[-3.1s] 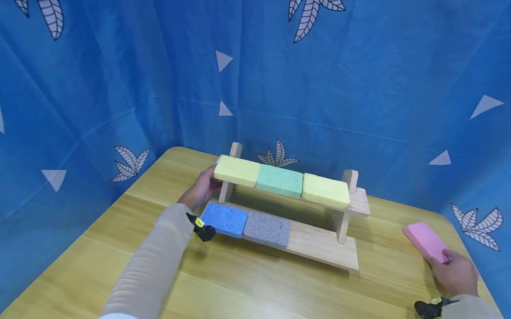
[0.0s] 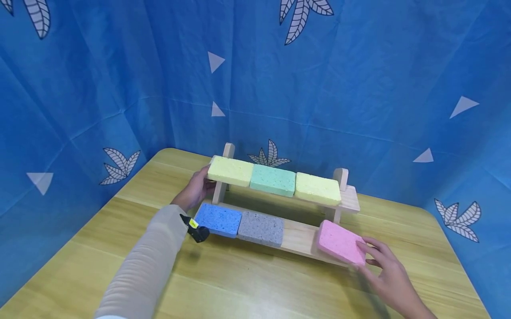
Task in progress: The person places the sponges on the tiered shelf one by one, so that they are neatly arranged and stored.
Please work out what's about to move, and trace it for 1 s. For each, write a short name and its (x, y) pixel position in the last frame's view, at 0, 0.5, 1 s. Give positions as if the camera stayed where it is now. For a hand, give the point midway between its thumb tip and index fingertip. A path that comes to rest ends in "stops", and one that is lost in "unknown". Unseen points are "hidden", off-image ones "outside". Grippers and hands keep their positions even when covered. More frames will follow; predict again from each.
pink sponge: (342, 243) (316, 240) (307, 239)
right hand: (356, 252) (331, 247) (321, 245)

